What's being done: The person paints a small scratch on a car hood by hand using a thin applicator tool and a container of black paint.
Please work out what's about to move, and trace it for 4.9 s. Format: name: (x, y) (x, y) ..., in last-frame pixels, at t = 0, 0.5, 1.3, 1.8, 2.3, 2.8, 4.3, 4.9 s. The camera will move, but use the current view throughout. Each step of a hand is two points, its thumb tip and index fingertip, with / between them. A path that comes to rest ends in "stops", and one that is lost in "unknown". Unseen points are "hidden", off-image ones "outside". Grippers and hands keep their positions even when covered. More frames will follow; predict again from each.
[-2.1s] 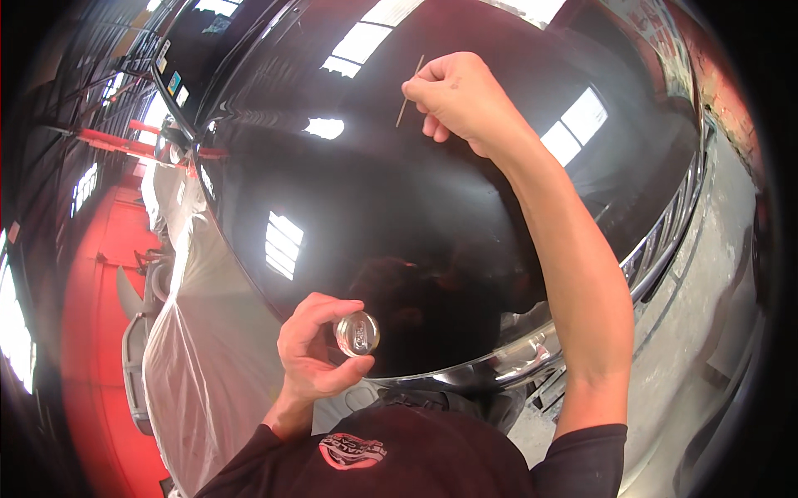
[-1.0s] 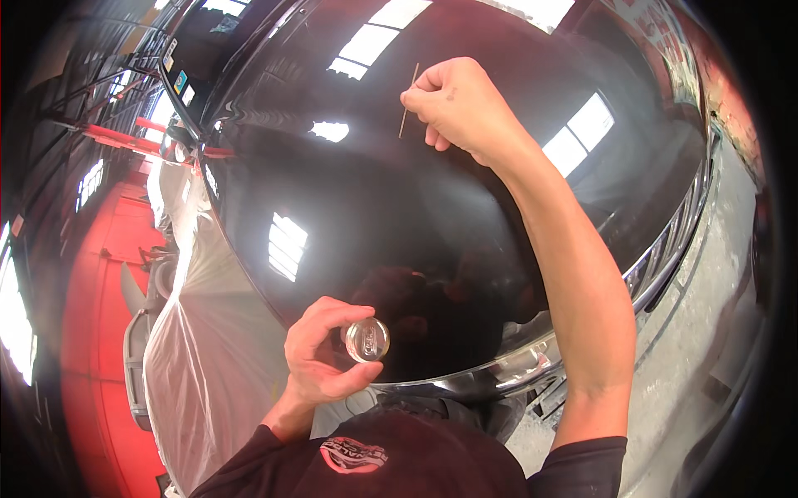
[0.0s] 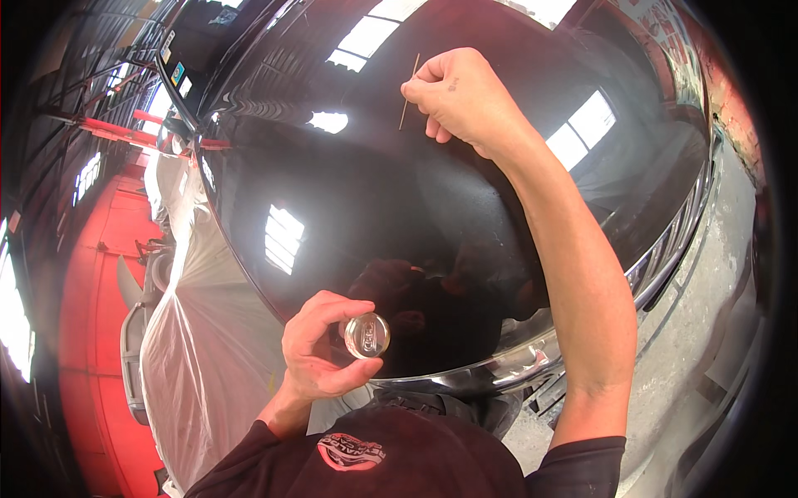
small paint container with shiny round top: (367, 335) (367, 334) (352, 305) (341, 299) (329, 307) (333, 306) (339, 304) (348, 300)
thin wooden applicator stick: (409, 91) (412, 88) (351, 182) (338, 265) (352, 68) (365, 71) (360, 74) (379, 51)
left hand: (379, 357)/(365, 304) (381, 357)/(365, 304) (367, 328)/(347, 278) (357, 322)/(334, 273) (344, 327)/(324, 282) (349, 327)/(328, 281) (354, 325)/(334, 279) (362, 321)/(341, 276)
right hand: (415, 92)/(418, 104) (419, 88)/(422, 100) (353, 171)/(369, 184) (339, 269)/(343, 270) (350, 66)/(362, 80) (367, 70)/(372, 76) (360, 74)/(370, 80) (380, 47)/(382, 56)

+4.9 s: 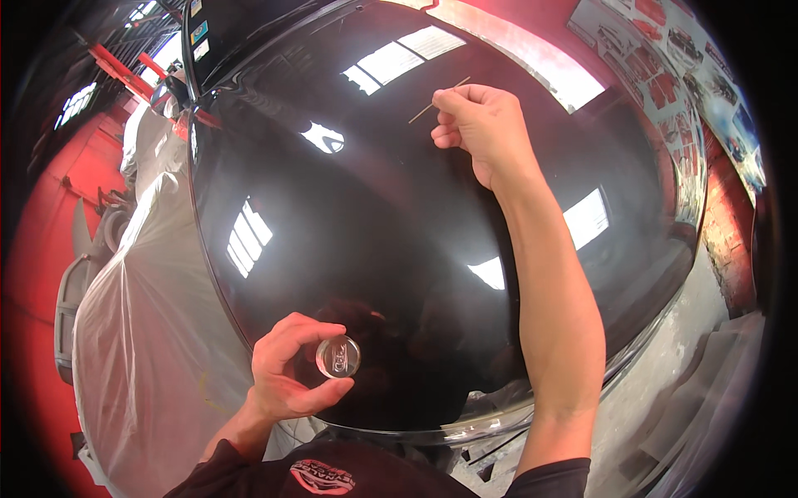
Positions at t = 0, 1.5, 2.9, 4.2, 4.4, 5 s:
thin wooden applicator stick: (439, 100) (418, 98) (432, 95) (436, 97) (434, 97) (443, 96)
right hand: (442, 96)/(438, 106) (418, 96)/(420, 107) (434, 98)/(435, 108) (439, 96)/(438, 110) (436, 96)/(436, 109) (446, 94)/(444, 104)

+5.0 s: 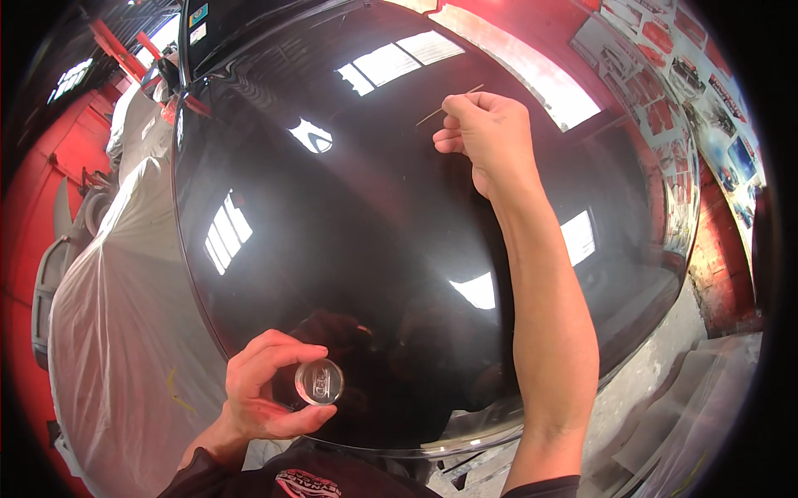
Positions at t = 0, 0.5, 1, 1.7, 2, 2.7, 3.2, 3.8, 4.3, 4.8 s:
small paint container with shiny round top: (319, 381) (302, 370) (316, 386) (290, 393) (241, 378) (253, 428) (220, 440) (323, 450) (307, 453) (353, 442)
thin wooden applicator stick: (449, 105) (644, 156) (605, 309) (507, 450) (376, 487) outside (328, 488) (422, 465) (401, 487) (407, 463)
left hand: (334, 405)/(319, 352) (320, 396)/(303, 341) (327, 410)/(315, 354) (299, 418)/(280, 357) (248, 406)/(241, 341) (260, 445)/(257, 413) (230, 457)/(215, 424) (333, 468)/(317, 432) (313, 468)/(302, 437) (360, 458)/(349, 418)
right hand: (453, 103)/(449, 114) (674, 161)/(649, 146) (607, 455)/(605, 448) (508, 449)/(516, 447) (358, 486)/(362, 480) outside (326, 487)/(322, 484) (436, 464)/(429, 458) (414, 491)/(408, 482) (421, 464)/(416, 461)

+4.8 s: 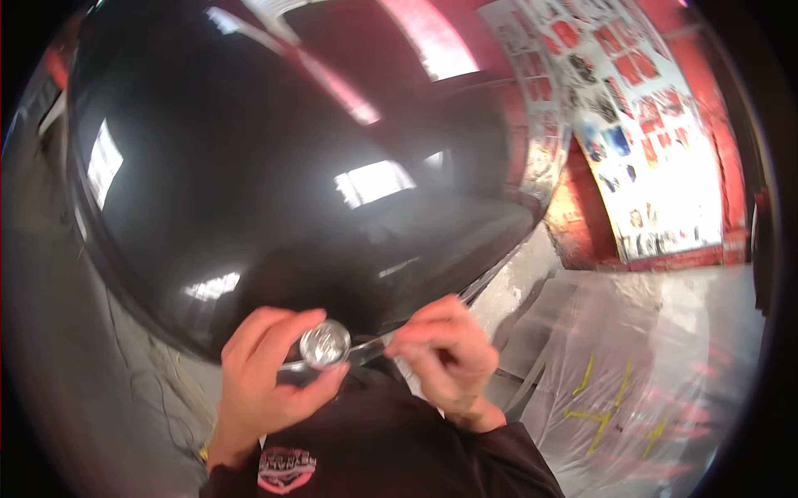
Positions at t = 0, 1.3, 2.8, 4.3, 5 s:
small paint container with shiny round top: (324, 344) (309, 324) (339, 357) (317, 353) (310, 362)
thin wooden applicator stick: (389, 342) (395, 322) (371, 302) (345, 301) (337, 305)
left hand: (331, 362)/(318, 315) (317, 345)/(298, 293) (346, 382)/(336, 340) (321, 376)/(308, 330) (313, 389)/(305, 342)
right hand: (399, 341)/(401, 333) (401, 324)/(402, 315) (413, 266)/(391, 272) (455, 362)/(480, 341) (304, 217)/(371, 126)

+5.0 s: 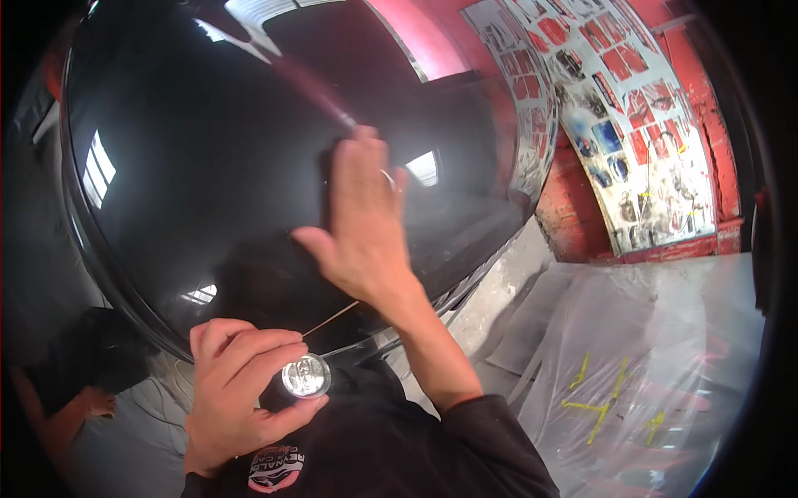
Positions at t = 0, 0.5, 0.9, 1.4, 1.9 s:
small paint container with shiny round top: (304, 375) (323, 365) (345, 376) (358, 386) (367, 367)
thin wooden applicator stick: (327, 321) (340, 311) (364, 325) (375, 345) (382, 335)
left hand: (309, 399)/(298, 357) (330, 387)/(319, 343) (348, 397)/(344, 357) (359, 409)/(361, 368) (365, 389)/(369, 350)
right hand: (293, 236)/(353, 145) (442, 345)/(470, 333) (411, 388)/(392, 393) (381, 364)/(378, 330) (388, 336)/(386, 329)

